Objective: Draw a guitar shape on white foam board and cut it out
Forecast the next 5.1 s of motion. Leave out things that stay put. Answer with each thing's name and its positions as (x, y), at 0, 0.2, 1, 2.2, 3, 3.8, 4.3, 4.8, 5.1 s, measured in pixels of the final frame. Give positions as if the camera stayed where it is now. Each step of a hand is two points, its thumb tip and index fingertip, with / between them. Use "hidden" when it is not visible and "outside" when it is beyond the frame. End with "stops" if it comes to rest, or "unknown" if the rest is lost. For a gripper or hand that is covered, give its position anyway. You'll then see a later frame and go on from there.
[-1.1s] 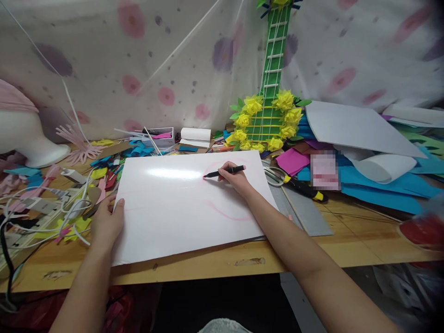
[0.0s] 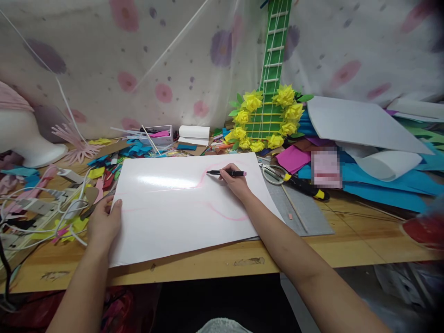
white foam board: (190, 203) (190, 204) hidden (216, 208) (209, 209) (214, 207) (210, 206) (206, 205) (203, 205)
black marker with pink tip: (226, 173) (224, 174) (223, 174) (290, 158) (304, 168) (282, 171) (251, 160) (205, 159) (205, 159)
blue hot glue gun: hidden hidden hidden (133, 203) (110, 186) (104, 190) stops
black and yellow utility knife: (305, 188) (305, 188) (305, 188) (305, 188) (305, 188) (305, 188) (305, 188) (305, 188) (301, 180)
right hand: (220, 170)/(222, 174) (220, 170)/(222, 174) (221, 169)/(223, 172) (278, 150)/(278, 148) (293, 162)/(292, 159) (280, 182)/(275, 164) (252, 169)/(249, 157) (215, 157)/(214, 147) (281, 171)/(281, 166)

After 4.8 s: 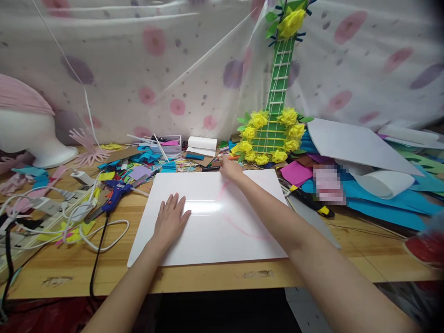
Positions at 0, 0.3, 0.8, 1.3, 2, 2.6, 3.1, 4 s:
white foam board: (214, 213) (210, 213) (203, 215) (201, 220) (219, 211) (220, 210) (234, 211) (233, 210)
black and yellow utility knife: (310, 201) (306, 193) (300, 181) (280, 171) (226, 155) (210, 173) (213, 179) (183, 194)
white-handled scissors: (284, 189) (284, 189) (284, 189) (276, 174) (222, 160) stops
left hand: (188, 211)/(185, 198) (183, 211)/(180, 199) (175, 213)/(173, 199) (168, 216)/(167, 203) (193, 208)/(190, 197) (182, 211)/(184, 203) (199, 215)/(197, 203) (192, 214)/(192, 204)
right hand: (224, 167)/(222, 158) (287, 183)/(286, 179) (294, 186)/(297, 185) (279, 178)/(284, 170) (225, 161)/(227, 154) (208, 180)/(207, 173) (212, 186)/(212, 181) (185, 197)/(176, 189)

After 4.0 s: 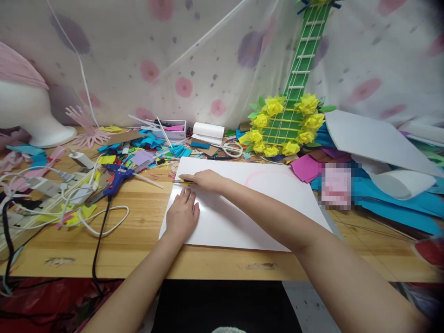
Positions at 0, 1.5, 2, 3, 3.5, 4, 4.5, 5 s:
black and yellow utility knife: (187, 182) (188, 184) (190, 185) (195, 185) (199, 185) (202, 186) (206, 186) (210, 187)
right hand: (189, 185)/(180, 176) (191, 183)/(179, 177) (193, 185)/(182, 177) (198, 183)/(187, 178) (203, 184)/(190, 179) (206, 185)/(194, 179) (210, 186)/(198, 180) (215, 186)/(202, 180)

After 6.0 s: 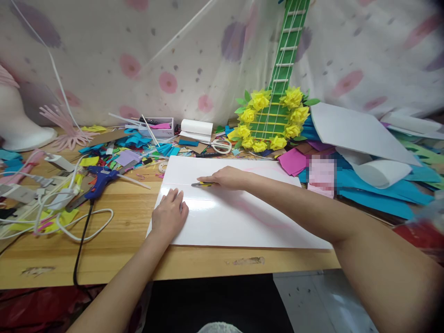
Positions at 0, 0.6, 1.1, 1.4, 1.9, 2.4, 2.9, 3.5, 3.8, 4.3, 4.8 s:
white foam board: (229, 199) (229, 199) (228, 198) (228, 199) (215, 194) stops
black and yellow utility knife: (205, 185) (210, 185) (213, 185) (216, 185) (198, 179) (198, 180) (203, 180) (211, 181) (214, 181) (220, 180) (223, 176)
left hand: (182, 202)/(183, 193) (182, 202)/(183, 193) (182, 202)/(183, 193) (182, 202)/(183, 193) (173, 181)/(174, 173) stops
right hand: (213, 184)/(198, 179) (218, 184)/(203, 179) (221, 185)/(208, 180) (223, 184)/(209, 179) (202, 180)/(190, 175) (201, 181)/(191, 174) (208, 182)/(197, 175) (216, 181)/(205, 175) (220, 181)/(209, 175) (226, 180)/(213, 176) (230, 175)/(217, 175)

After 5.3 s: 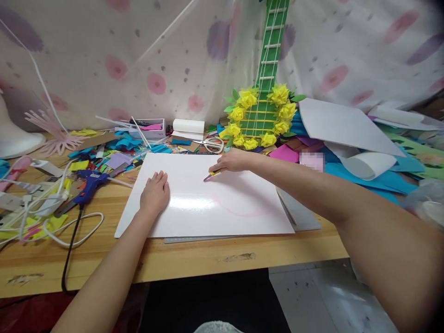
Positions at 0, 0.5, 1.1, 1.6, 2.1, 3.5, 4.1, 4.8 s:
white foam board: (207, 191) (206, 192) (206, 192) (206, 193) (206, 194) (190, 212) stops
right hand: (220, 169)/(211, 172) (220, 166)/(214, 168) (221, 162)/(216, 164) (222, 160)/(217, 162) (223, 161)/(221, 162) (214, 169)/(210, 170) (219, 167)/(215, 166) (227, 166)/(223, 164)

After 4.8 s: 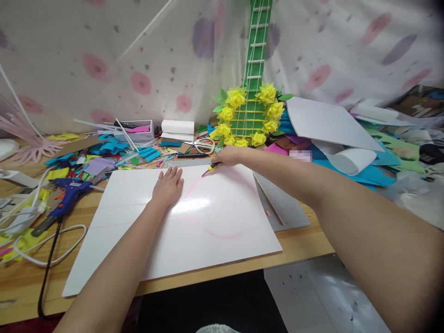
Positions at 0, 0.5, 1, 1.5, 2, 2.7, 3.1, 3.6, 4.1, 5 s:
white foam board: (179, 217) (178, 217) (177, 217) (177, 217) (176, 216) (176, 216) (176, 216) (175, 216) (159, 220) hidden
black and yellow utility knife: (212, 167) (221, 167) (224, 167) (226, 166) (229, 166) (236, 168) (238, 168) (242, 169) (222, 158) (209, 160)
right hand: (218, 168)/(214, 166) (226, 168)/(223, 166) (229, 169)/(227, 165) (232, 168)/(229, 165) (235, 170)/(233, 166) (240, 171)/(239, 168) (244, 173)/(243, 171) (247, 174)/(247, 171) (225, 162)/(226, 159) (212, 164)/(214, 160)

